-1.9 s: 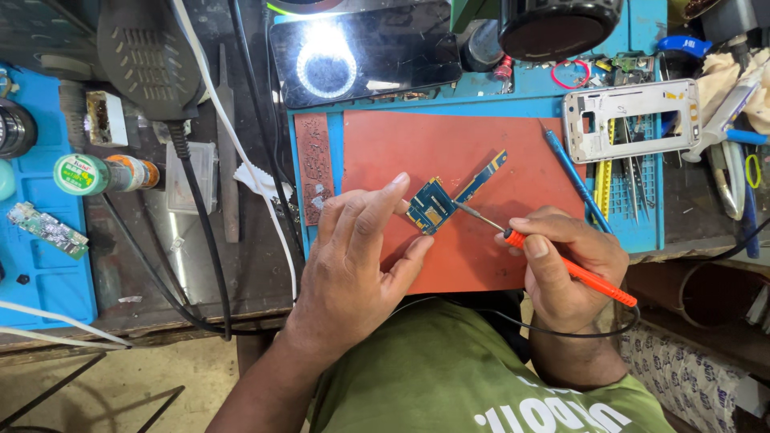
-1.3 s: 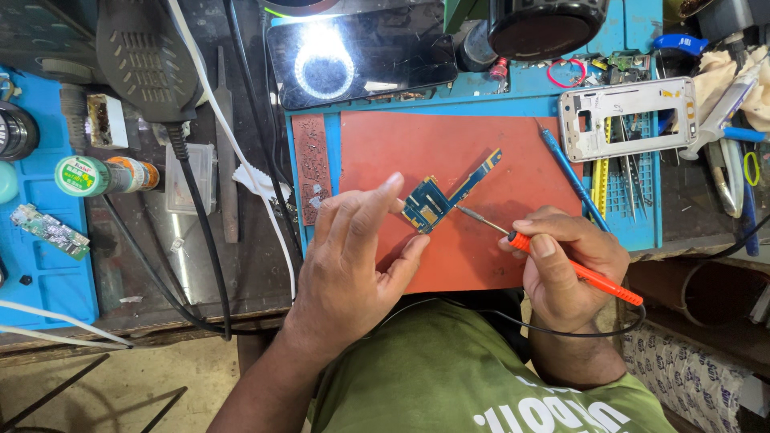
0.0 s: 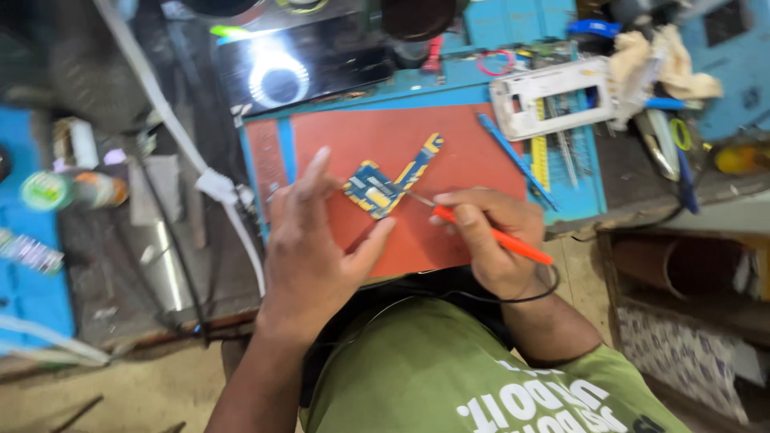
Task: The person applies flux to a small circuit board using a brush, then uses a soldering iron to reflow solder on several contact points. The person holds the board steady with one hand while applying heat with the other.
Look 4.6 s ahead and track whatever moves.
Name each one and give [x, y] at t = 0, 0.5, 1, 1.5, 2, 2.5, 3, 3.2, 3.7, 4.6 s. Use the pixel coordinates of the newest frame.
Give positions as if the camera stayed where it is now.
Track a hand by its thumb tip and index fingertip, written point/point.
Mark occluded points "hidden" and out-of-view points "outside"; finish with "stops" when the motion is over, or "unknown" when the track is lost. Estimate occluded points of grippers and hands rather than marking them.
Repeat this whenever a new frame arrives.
orange-handled soldering iron: [481, 230] [464, 232] [461, 222] [488, 197] [477, 197] [477, 197] [476, 199] [477, 197] [473, 206] [490, 207]
blue L-shaped circuit board: [380, 189] [372, 190] [377, 193] [391, 201] stops
left hand: [386, 226]/[322, 147] [370, 225]/[311, 148] [367, 227]/[320, 147] [373, 223]/[343, 142] stops
right hand: [462, 206]/[445, 197] [443, 211]/[428, 199] [432, 218]/[440, 195] [458, 192]/[453, 176] [447, 187]/[442, 174] [445, 189]/[439, 173] [444, 192]/[440, 176] [444, 188]/[441, 172] [439, 201]/[437, 183] [465, 191]/[458, 184]

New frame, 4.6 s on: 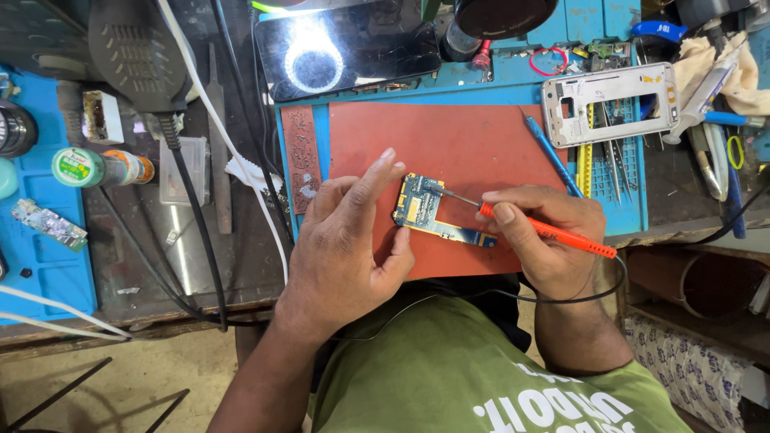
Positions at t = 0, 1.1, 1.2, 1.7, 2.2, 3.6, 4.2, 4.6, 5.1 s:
orange-handled soldering iron: [527, 224] [522, 241] [523, 238] [524, 239] [522, 254] [503, 354] [162, 419] [278, 169] [278, 89]
blue L-shaped circuit board: [423, 208] [426, 213] [426, 212] [425, 209] [427, 208] [439, 226] stops
left hand: [403, 232]/[384, 148] [407, 233]/[393, 152] [407, 235]/[393, 152] [409, 232]/[394, 151] [409, 232]/[395, 151] [491, 406]/[532, 421] [183, 424]/outside [283, 177]/[265, 175] [284, 79]/[278, 81]
right hand: [502, 205]/[495, 196] [492, 234]/[491, 217] [492, 233]/[491, 215] [493, 233]/[492, 216] [495, 248]/[486, 234] [475, 320]/[491, 299] outside outside outside

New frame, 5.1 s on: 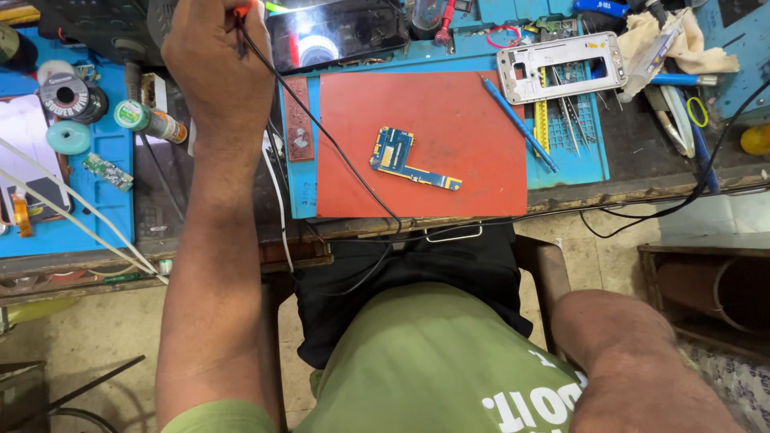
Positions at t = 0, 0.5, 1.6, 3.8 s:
orange-handled soldering iron: [244, 11] outside hidden hidden
left hand: [249, 6]/[242, 2] outside [270, 38]/[264, 28] [324, 236]/[312, 218]
right hand: outside outside/[670, 425] [612, 337]/[613, 333] outside

